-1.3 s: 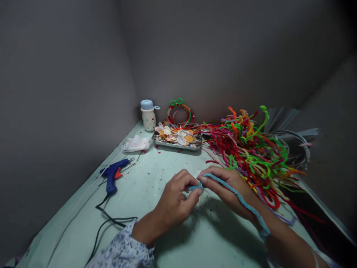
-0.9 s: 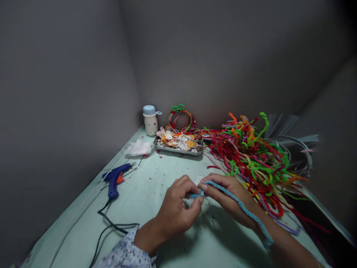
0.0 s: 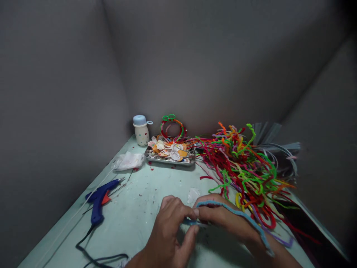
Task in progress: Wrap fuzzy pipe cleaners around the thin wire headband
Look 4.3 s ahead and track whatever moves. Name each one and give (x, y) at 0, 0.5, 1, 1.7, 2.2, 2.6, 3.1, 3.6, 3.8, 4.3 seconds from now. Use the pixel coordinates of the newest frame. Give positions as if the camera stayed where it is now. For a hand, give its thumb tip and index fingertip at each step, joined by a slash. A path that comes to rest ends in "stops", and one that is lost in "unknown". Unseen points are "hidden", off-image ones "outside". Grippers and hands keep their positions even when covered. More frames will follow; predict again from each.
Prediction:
thin wire headband: (199, 224) (199, 225) (199, 224) (187, 195) stops
light blue pipe cleaner: (234, 211) (231, 207) (213, 193) (196, 175) stops
pile of colorful pipe cleaners: (239, 165) (239, 165) (239, 165) (237, 160) (238, 154) (239, 154) (241, 153) (239, 157) (238, 163) (238, 163)
left hand: (192, 228)/(196, 224) (195, 227)/(200, 226) (197, 227)/(199, 228) (178, 199)/(174, 197) (174, 198)/(171, 195) (175, 196)/(172, 194) (174, 197)/(171, 194) (173, 196)/(171, 193) (174, 196)/(172, 193) (174, 196)/(173, 195)
right hand: (197, 212)/(205, 223) (199, 217)/(206, 224) (195, 213)/(201, 224) (254, 209)/(251, 200) (252, 183)/(256, 181) unknown

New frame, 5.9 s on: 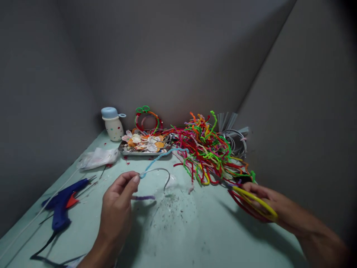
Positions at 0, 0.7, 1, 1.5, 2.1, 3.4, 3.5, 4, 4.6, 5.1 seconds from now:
thin wire headband: (153, 170) (155, 171) (159, 173) (164, 175) (163, 175) (155, 169) (156, 170) (161, 178) (159, 192) (159, 190)
light blue pipe cleaner: (162, 155) (164, 158) (167, 157) (172, 159) (157, 183) (153, 191) (155, 189) (158, 193) (170, 208) (173, 209)
scissors with yellow and red handles: (248, 199) (218, 183) (206, 177) stops
left hand: (139, 176)/(137, 174) (141, 176)/(142, 177) (143, 178)/(145, 178) (153, 182)/(157, 181) (154, 180)/(156, 185) (148, 178)/(151, 183) (148, 179)/(152, 182) (154, 183)/(156, 188) (160, 188)/(160, 194) (159, 189)/(160, 194)
right hand: (241, 197)/(240, 196) (193, 181)/(190, 183) (156, 192)/(152, 182) (161, 185)/(158, 182) (161, 187)/(159, 188) (156, 200)/(155, 206) (158, 196)/(159, 207) (167, 191)/(157, 187) (170, 195)/(161, 192) (169, 192)/(161, 191)

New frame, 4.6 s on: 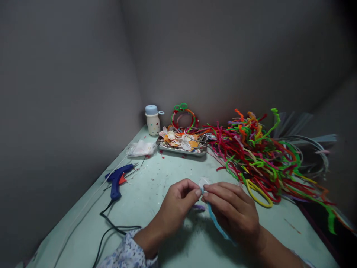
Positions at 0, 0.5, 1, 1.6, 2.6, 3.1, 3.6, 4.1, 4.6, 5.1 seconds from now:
thin wire headband: (201, 195) (201, 192) (201, 190) (203, 196) (209, 201) (209, 201) (208, 201) (201, 189) (203, 187) (201, 191)
light blue pipe cleaner: (214, 217) (219, 219) (234, 212) (243, 205) (222, 173) (222, 174) (224, 172) (213, 163) (218, 159) (213, 160)
left hand: (202, 191)/(201, 197) (201, 192)/(201, 197) (202, 196)/(203, 199) (203, 198)/(201, 201) (202, 203)/(200, 206) (202, 203)/(200, 206) (202, 203)/(200, 205) (195, 188)/(191, 194) (199, 189)/(195, 195) (195, 188)/(191, 198)
right hand: (213, 201)/(204, 196) (213, 199)/(205, 195) (210, 195)/(206, 191) (208, 190)/(204, 190) (219, 176)/(213, 176) (222, 173)/(217, 175) (221, 173)/(216, 174) (210, 200)/(210, 194) (208, 183)/(206, 191) (207, 187)/(205, 194)

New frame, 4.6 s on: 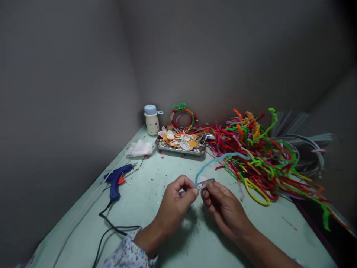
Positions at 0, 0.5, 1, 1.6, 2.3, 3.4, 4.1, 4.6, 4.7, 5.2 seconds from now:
thin wire headband: (202, 187) (200, 190) (202, 185) (205, 185) (205, 186) (203, 187) (198, 172) (194, 169) (194, 170) (196, 176)
light blue pipe cleaner: (216, 159) (211, 159) (214, 159) (214, 158) (219, 172) (213, 170) (195, 184) (193, 185) (194, 184) (197, 192)
left hand: (198, 188)/(194, 194) (194, 187)/(191, 197) (195, 186)/(195, 187) (200, 191)/(202, 186) (200, 191)/(201, 188) (199, 191)/(200, 191) (190, 178)/(192, 180) (185, 174)/(188, 181) (185, 174)/(188, 180) (188, 179)/(191, 184)
right hand: (207, 183)/(205, 190) (206, 186)/(205, 193) (207, 182)/(206, 190) (209, 181)/(208, 187) (209, 182)/(208, 189) (207, 181)/(207, 188) (200, 188)/(197, 184) (200, 192)/(196, 187) (201, 190)/(197, 188) (203, 190)/(197, 188)

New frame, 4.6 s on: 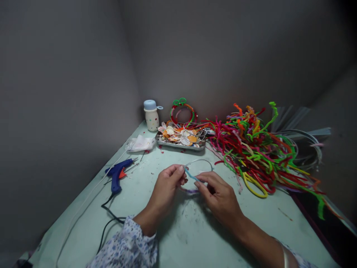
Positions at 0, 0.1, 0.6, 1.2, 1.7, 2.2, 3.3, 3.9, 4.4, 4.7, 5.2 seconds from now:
thin wire headband: (193, 162) (193, 163) (195, 169) (197, 175) (199, 178) (199, 181) (203, 187) (205, 189) (199, 183) (198, 182) (200, 179)
light blue pipe cleaner: (192, 177) (193, 177) (196, 183) (200, 187) (214, 203) (228, 204) (239, 158) (214, 156) (204, 148) (201, 139) (211, 142)
left hand: (185, 167)/(187, 174) (185, 167)/(187, 173) (188, 172)/(190, 176) (193, 177)/(197, 180) (200, 180)/(202, 182) (201, 181)/(199, 185) (202, 184)/(201, 188) (207, 189)/(204, 191) (197, 181)/(193, 186) (194, 178)/(191, 181) (194, 178)/(196, 177)
right hand: (199, 184)/(195, 180) (200, 182)/(196, 180) (202, 182)/(196, 180) (205, 186)/(197, 182) (209, 186)/(199, 179) (210, 186)/(202, 182) (206, 181)/(206, 186) (206, 178)/(207, 187) (205, 186)/(202, 179) (205, 178)/(200, 177) (205, 178)/(201, 180)

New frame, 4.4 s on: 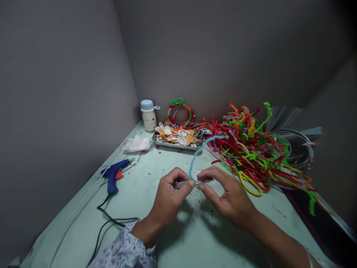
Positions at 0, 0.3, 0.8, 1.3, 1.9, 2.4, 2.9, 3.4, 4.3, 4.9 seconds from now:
thin wire headband: (196, 183) (195, 181) (197, 179) (197, 179) (197, 179) (196, 176) (191, 166) (190, 165) (198, 173) (195, 180)
light blue pipe cleaner: (201, 148) (198, 139) (208, 142) (207, 155) (210, 162) (206, 165) (195, 177) (189, 183) (230, 206) (238, 204)
left hand: (194, 181)/(190, 186) (191, 178)/(188, 181) (191, 178)/(193, 177) (192, 179)/(195, 176) (192, 180)/(195, 179) (188, 175)/(188, 176) (183, 169)/(183, 173) (181, 169)/(183, 173) (191, 175)/(193, 183) (196, 179)/(197, 184)
right hand: (202, 185)/(199, 179) (202, 178)/(197, 177) (202, 178)/(198, 180) (202, 177)/(200, 180) (202, 178)/(199, 181) (203, 173)/(199, 172) (208, 171)/(207, 164) (193, 193)/(188, 192) (203, 189)/(196, 185) (206, 189)/(200, 185)

